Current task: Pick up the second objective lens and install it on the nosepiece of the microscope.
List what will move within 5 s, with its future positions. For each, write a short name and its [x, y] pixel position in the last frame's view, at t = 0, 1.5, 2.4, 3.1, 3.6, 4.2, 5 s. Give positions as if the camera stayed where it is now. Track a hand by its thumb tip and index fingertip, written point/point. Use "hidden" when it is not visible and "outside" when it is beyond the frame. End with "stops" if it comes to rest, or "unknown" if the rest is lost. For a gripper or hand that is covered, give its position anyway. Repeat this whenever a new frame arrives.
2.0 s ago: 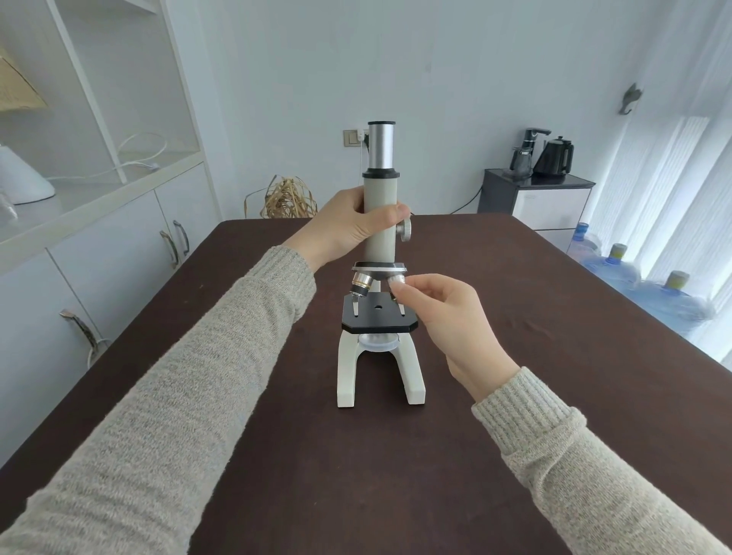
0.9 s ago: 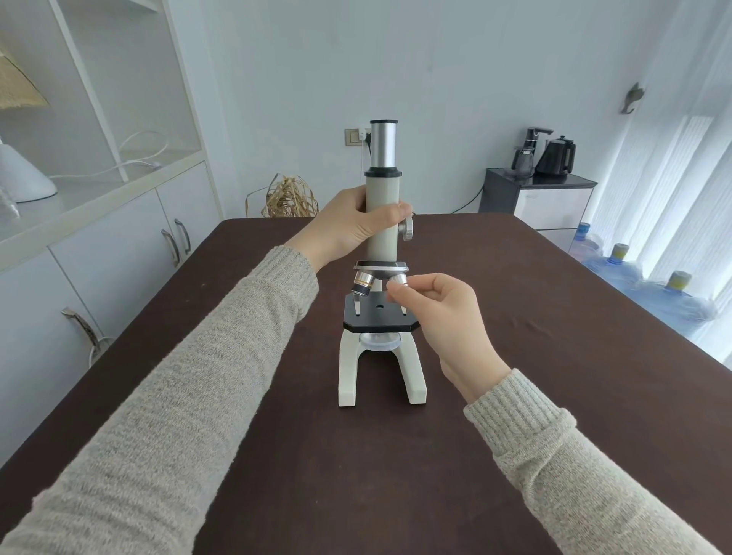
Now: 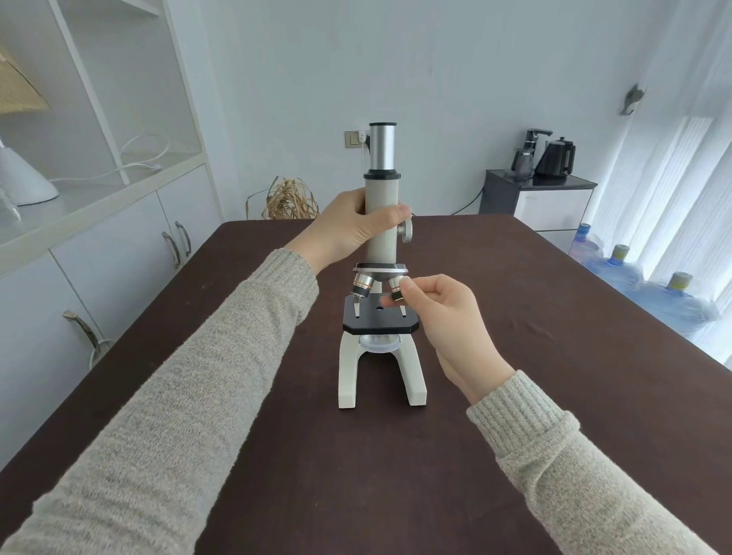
right hand: [402, 277]/[398, 285] [399, 282]/[393, 286] [399, 279]/[393, 288] [388, 283]/[399, 288] [411, 276]/[404, 288] [398, 280]/[392, 289] [393, 284]/[397, 289]

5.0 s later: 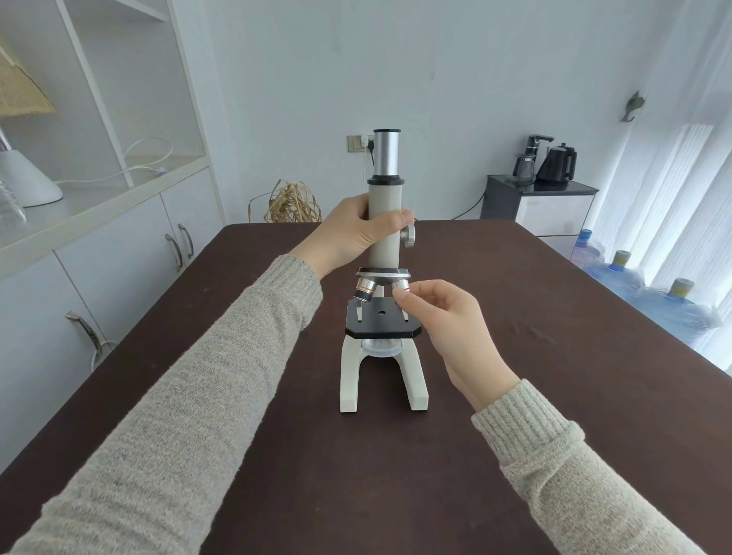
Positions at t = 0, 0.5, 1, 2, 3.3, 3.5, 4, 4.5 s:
right hand: [396, 289]/[400, 293] [416, 280]/[409, 291] [395, 286]/[400, 291] [395, 285]/[399, 290] [403, 284]/[397, 292] [403, 282]/[397, 288] [393, 282]/[398, 290] [399, 281]/[395, 294]

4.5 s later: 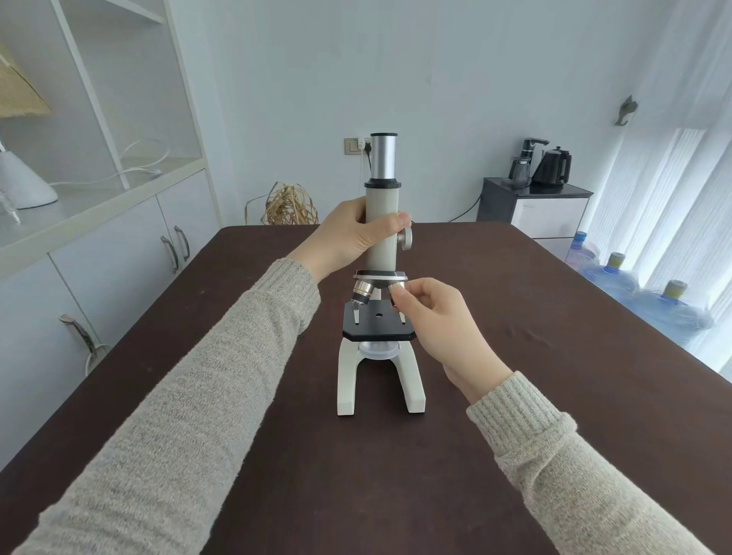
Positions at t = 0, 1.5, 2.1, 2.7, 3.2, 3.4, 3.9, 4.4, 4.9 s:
silver objective lens with red band: [397, 292] [387, 297] [378, 292] [370, 291] [361, 291] stops
left hand: [412, 216]/[405, 223] [412, 219]/[403, 222] [410, 220]/[403, 223] [413, 219]/[404, 223] [413, 219]/[405, 225] [408, 222]/[405, 233] [412, 221]/[404, 230] [356, 240]/[343, 214] [374, 342]/[376, 338]
right hand: [396, 284]/[392, 296] [362, 275]/[390, 278] [374, 272]/[391, 289] [381, 276]/[373, 285] [367, 275]/[383, 290] [368, 273]/[383, 285] [371, 274]/[391, 279] [406, 274]/[407, 275] [440, 323]/[433, 325]

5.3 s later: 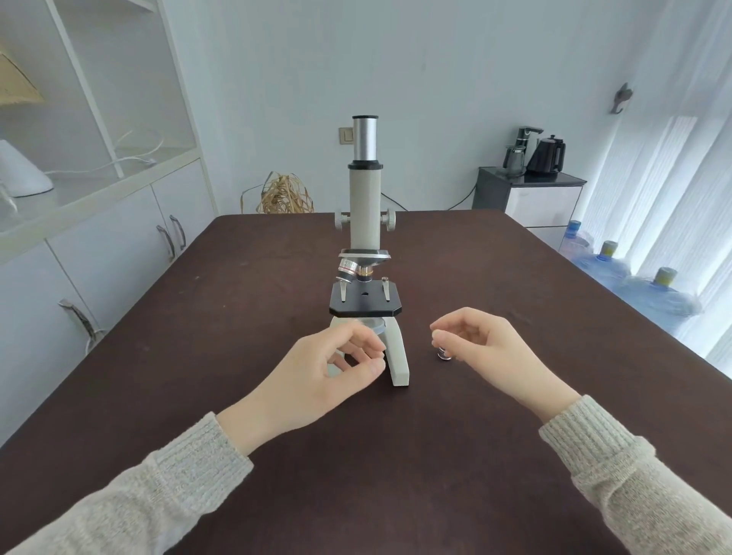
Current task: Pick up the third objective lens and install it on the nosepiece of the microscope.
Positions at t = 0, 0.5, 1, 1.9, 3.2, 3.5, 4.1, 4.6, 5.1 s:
silver objective lens with blue band: [444, 351] [444, 351] [448, 344] [389, 342] [358, 348] [359, 341] [359, 338] [364, 332] [375, 323]
left hand: [378, 363]/[384, 356] [375, 388]/[381, 374] [375, 392]/[380, 375] [368, 372]/[359, 340] [359, 357]/[354, 340] [351, 346]/[354, 341] [348, 337]/[354, 334] [350, 330]/[356, 326] [330, 213]/[331, 207]
right hand: [434, 335]/[432, 333] [441, 357]/[442, 340] [439, 348]/[447, 339] [386, 344]/[389, 347] [364, 357]/[362, 355] [359, 360]/[356, 343] [359, 350]/[358, 340] [368, 345]/[361, 329] [380, 333]/[373, 318]

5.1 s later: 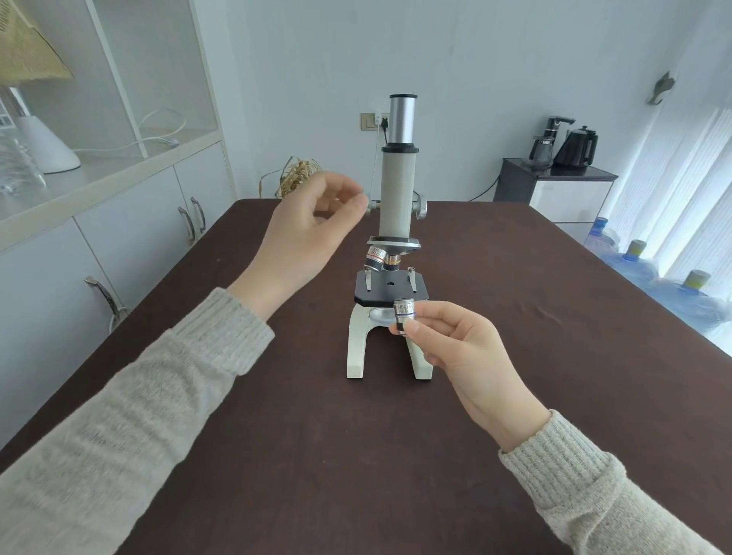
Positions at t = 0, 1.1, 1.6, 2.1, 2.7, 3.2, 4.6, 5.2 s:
silver objective lens with blue band: [404, 315] [420, 297] [417, 271] [412, 265] stops
left hand: [363, 198]/[363, 192] [423, 193]/[415, 199] [422, 195]/[414, 203] [427, 198]/[412, 205] [423, 198]/[411, 207] [421, 199]/[411, 207] [426, 196]/[414, 202] [426, 196]/[413, 205]
right hand: [409, 325]/[401, 309] [422, 304]/[414, 295] [419, 276]/[412, 270] [416, 268]/[409, 265] [412, 267]/[408, 264] [414, 266]/[405, 263] [414, 260]/[410, 265] [404, 265]/[406, 265]

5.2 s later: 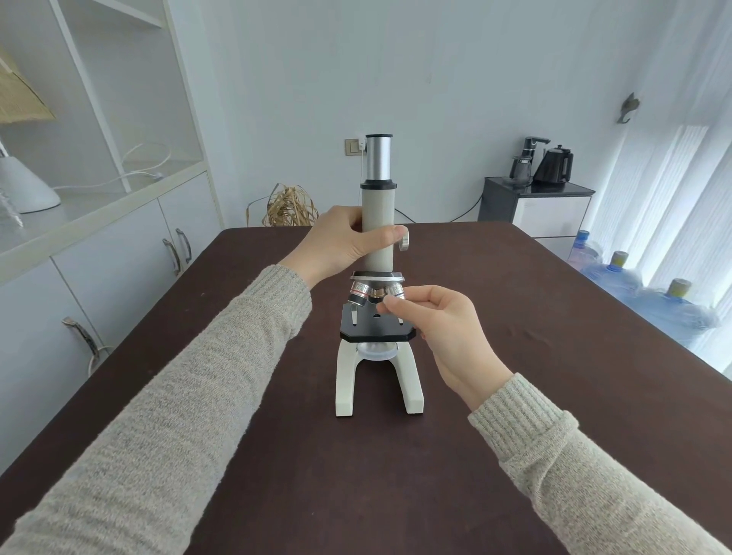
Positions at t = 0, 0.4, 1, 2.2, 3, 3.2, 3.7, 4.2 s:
right hand: [388, 299]/[390, 297] [394, 290]/[388, 296] [391, 292]/[395, 298] [382, 301]/[399, 294] [390, 289]/[401, 295] [382, 298]/[398, 293] [405, 291]/[401, 296] [387, 297]/[397, 296]

